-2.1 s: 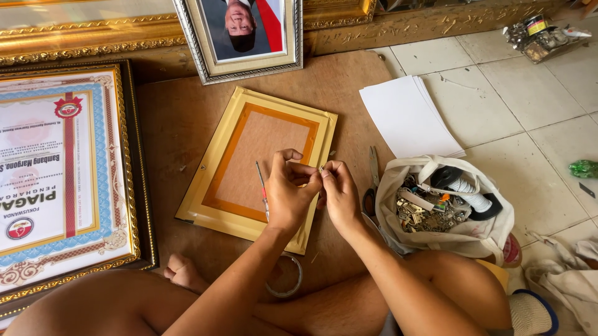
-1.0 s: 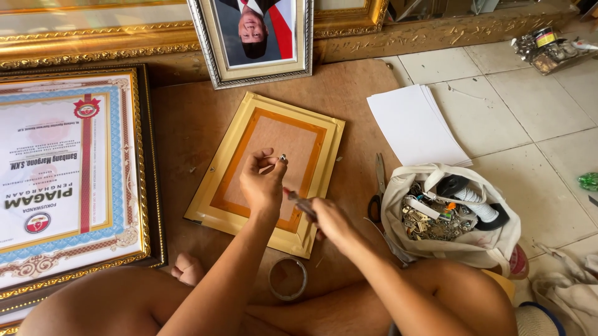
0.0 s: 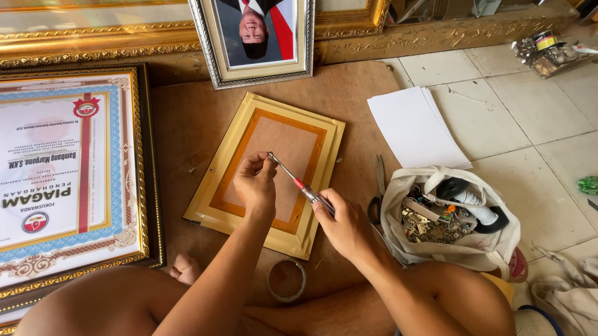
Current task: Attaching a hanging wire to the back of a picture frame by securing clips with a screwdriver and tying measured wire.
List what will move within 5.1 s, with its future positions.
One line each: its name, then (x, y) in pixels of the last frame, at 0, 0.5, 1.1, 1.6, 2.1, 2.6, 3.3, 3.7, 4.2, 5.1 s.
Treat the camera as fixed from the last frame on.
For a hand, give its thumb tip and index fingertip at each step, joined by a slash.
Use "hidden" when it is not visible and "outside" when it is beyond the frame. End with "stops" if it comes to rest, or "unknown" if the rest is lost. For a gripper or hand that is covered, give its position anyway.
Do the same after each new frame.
red and grey screwdriver: (305, 189) (308, 185) (309, 184) (308, 185) (304, 180) (301, 183) (303, 185) (324, 195) (336, 191) (332, 186)
small metal hanging clip with screw: (270, 156) (269, 157) (271, 158) (274, 162) (266, 155) (266, 153) (268, 159) (288, 181) (313, 196) (320, 195)
left hand: (271, 160)/(269, 155) (268, 162)/(268, 157) (268, 163)/(270, 157) (271, 165)/(272, 158) (267, 160)/(263, 157) (267, 160)/(265, 156) (268, 164)/(267, 161) (285, 187)/(286, 186) (308, 194)/(312, 196) (312, 195)/(312, 193)
right hand: (316, 206)/(315, 205) (317, 200)/(321, 193) (337, 187)/(327, 192) (320, 195)/(325, 193) (318, 198)/(318, 185) (319, 194)/(314, 195) (322, 192)/(318, 206) (339, 209)/(344, 197) (357, 188)/(344, 177) (352, 184)/(340, 177)

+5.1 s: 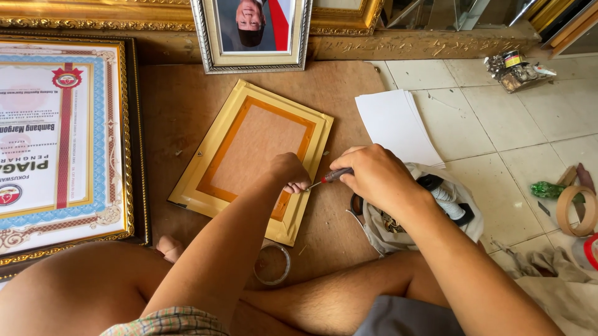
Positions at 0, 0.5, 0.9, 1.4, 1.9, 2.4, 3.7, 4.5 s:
right hand: (345, 178)/(334, 170) (343, 176)/(329, 174) (341, 174)/(328, 172) (340, 180)/(327, 174) (324, 174)/(326, 177) (339, 179)/(327, 180) (325, 165)/(332, 172) (339, 181)/(328, 156)

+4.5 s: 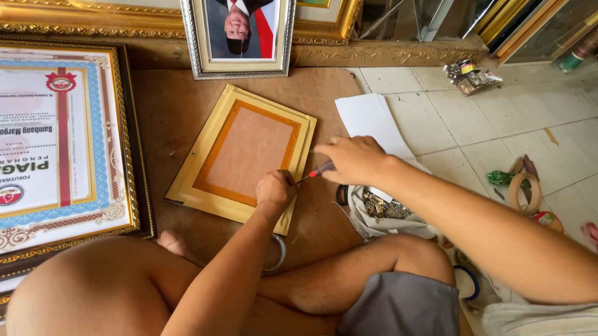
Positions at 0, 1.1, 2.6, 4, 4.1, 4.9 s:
right hand: (326, 172)/(315, 151) (335, 168)/(311, 151) (318, 155)/(326, 169) stops

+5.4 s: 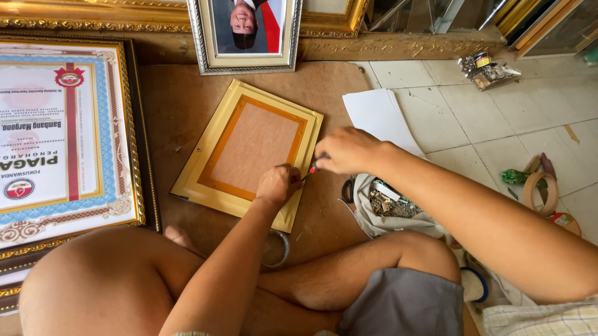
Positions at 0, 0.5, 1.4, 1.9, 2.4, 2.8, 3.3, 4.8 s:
right hand: (321, 164)/(322, 161) (321, 169)/(316, 168) (322, 167)/(333, 152) (317, 162)/(320, 165) (306, 169)/(317, 175) (338, 153)/(322, 164) (325, 163)/(326, 168) (333, 167)/(324, 175)

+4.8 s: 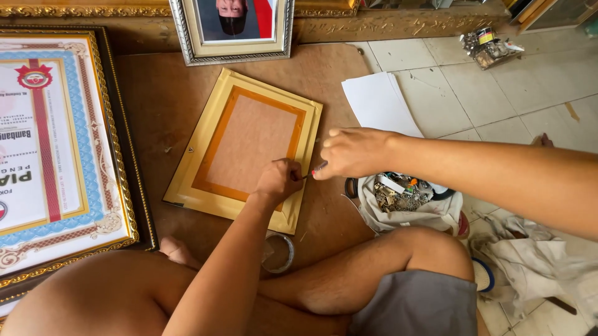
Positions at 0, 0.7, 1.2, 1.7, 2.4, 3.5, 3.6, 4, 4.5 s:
red and grey screwdriver: (316, 170) (306, 175) (315, 169) (316, 168) (318, 168) (337, 176) (329, 173) (352, 183) (352, 183)
small metal hanging clip with screw: hidden hidden hidden hidden hidden (307, 177) (309, 170) (328, 160) (331, 166)
yellow picture frame with taped backing: (249, 147) (249, 147) (249, 147) (249, 147) (249, 147) (256, 147) (261, 144) (278, 142) (280, 151)
left hand: (300, 183)/(295, 181) (295, 182)/(292, 181) (298, 184)/(292, 182) (301, 185)/(293, 182) (296, 183)/(289, 181) (242, 192)/(203, 168) (245, 201)/(214, 170) (246, 192)/(236, 180) (377, 214)/(386, 204)
right hand: (334, 166)/(323, 174) (321, 168)/(308, 171) (329, 163)/(317, 173) (341, 155)/(324, 157) (330, 177)/(305, 148) (341, 200)/(342, 178) (330, 205)/(327, 192) (343, 198)/(338, 190) (441, 195)/(437, 186)

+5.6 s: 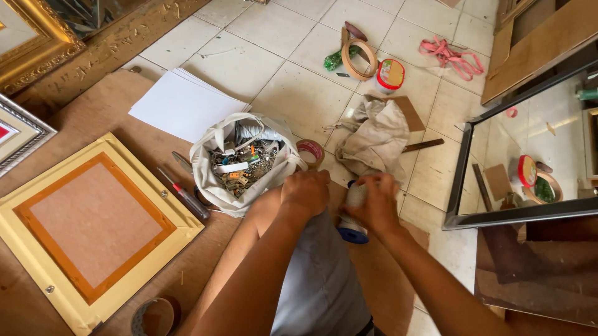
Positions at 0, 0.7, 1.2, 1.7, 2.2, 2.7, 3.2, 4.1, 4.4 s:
blue spool of white wire: (354, 211) (347, 179) (327, 183) (301, 188) (301, 188) (301, 188) hidden hidden hidden
length of white hanging wire: hidden (329, 167) (126, 138) (37, 217) outside outside outside outside outside
left hand: (319, 184)/(321, 187) (312, 154)/(318, 157) outside/(14, 122) outside (32, 255)/(19, 217) (16, 249)/(33, 271) outside (79, 262)/(82, 262) (70, 259)/(70, 268)
right hand: (345, 206)/(358, 185) (329, 169)/(355, 162) (219, 172)/(220, 182) (142, 150)/(145, 153) (84, 223)/(87, 221) outside (104, 234)/(113, 240) (159, 192)/(160, 181) (203, 203)/(209, 175)

